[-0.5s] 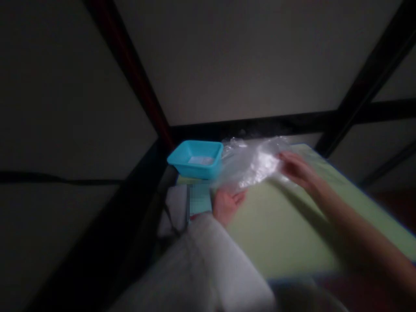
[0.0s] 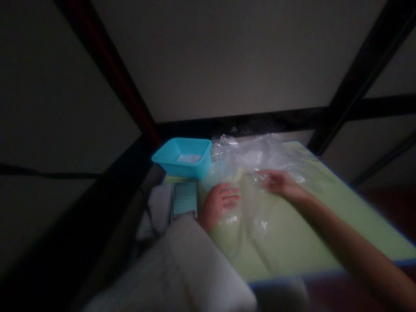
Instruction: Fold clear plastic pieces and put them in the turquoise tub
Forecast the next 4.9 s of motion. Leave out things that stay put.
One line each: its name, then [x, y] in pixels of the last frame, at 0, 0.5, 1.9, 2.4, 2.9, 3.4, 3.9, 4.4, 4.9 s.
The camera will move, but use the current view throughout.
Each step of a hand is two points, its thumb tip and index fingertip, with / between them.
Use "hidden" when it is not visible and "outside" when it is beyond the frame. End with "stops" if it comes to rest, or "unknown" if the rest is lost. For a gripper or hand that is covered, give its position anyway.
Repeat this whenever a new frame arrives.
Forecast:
clear plastic bag: [246, 212] [249, 212] [256, 237] [255, 240] [256, 237] [253, 234] [255, 236] [256, 238] [255, 233]
left hand: [226, 188]/[231, 187] [227, 198]/[221, 183] [255, 237]/[259, 212] [249, 224]/[243, 201] [244, 226]/[238, 201] [246, 226]/[241, 207] [242, 229]/[244, 205] stops
right hand: [264, 189]/[257, 175] [269, 187]/[264, 169] [258, 205]/[245, 188] [244, 225]/[235, 197] [258, 204]/[255, 181] [244, 228]/[233, 203] [254, 222]/[244, 194] [260, 209]/[255, 183] [252, 230]/[241, 198]

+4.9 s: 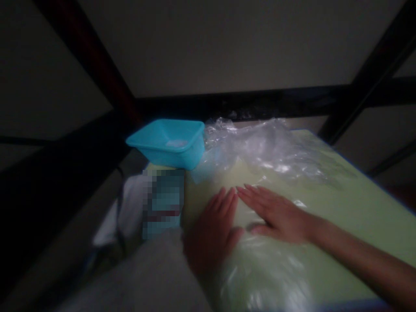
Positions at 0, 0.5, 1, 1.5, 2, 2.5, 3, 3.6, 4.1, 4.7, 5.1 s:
left hand: [240, 231]/[240, 200] [239, 229]/[239, 199] [237, 217]/[237, 188] [255, 254]/[247, 209] [246, 237]/[246, 199] outside/[291, 291] outside outside outside [252, 245]/[251, 211] [253, 256]/[249, 211]
right hand: [251, 234]/[239, 194] [263, 214]/[254, 180] [261, 199]/[254, 171] [252, 231]/[242, 190] [253, 206]/[247, 178] [246, 228]/[230, 202] [258, 208]/[248, 179] [245, 242]/[227, 213] [262, 202]/[252, 176] [247, 209]/[234, 187] [254, 209]/[246, 181]

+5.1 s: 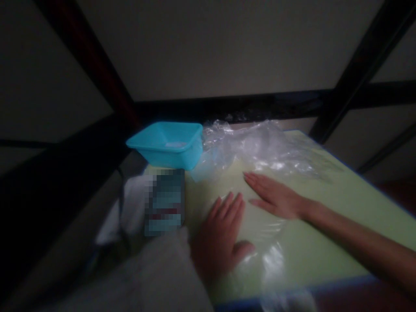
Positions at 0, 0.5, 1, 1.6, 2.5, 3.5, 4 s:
clear plastic bag: [248, 233] [246, 232] [244, 229] [244, 227] [242, 222] [242, 217] [240, 218]
left hand: [253, 248]/[248, 206] [244, 232]/[240, 195] [233, 210]/[224, 187] [232, 210]/[225, 184] [233, 218]/[228, 187] [232, 217]/[224, 185] [241, 236]/[236, 199]
right hand: [252, 205]/[243, 178] [250, 200]/[241, 176] [246, 207]/[238, 181] [250, 200]/[242, 175] [257, 202]/[248, 175] [255, 207]/[246, 177] [248, 220]/[238, 186]

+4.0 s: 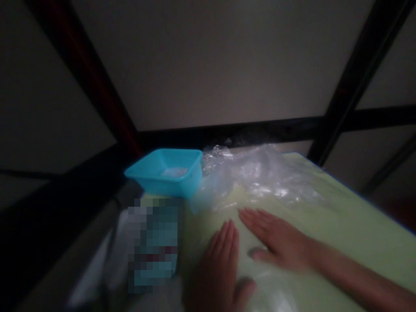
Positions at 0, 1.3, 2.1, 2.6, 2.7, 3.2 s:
clear plastic bag: [246, 258] [248, 271] [250, 275] [248, 273] [248, 274] [253, 272]
left hand: [248, 284]/[240, 233] outside outside outside outside outside
right hand: [255, 262]/[241, 218] [261, 271]/[244, 226] [255, 291]/[232, 243] [263, 242]/[249, 207] [264, 236]/[251, 203] [266, 216]/[255, 194]

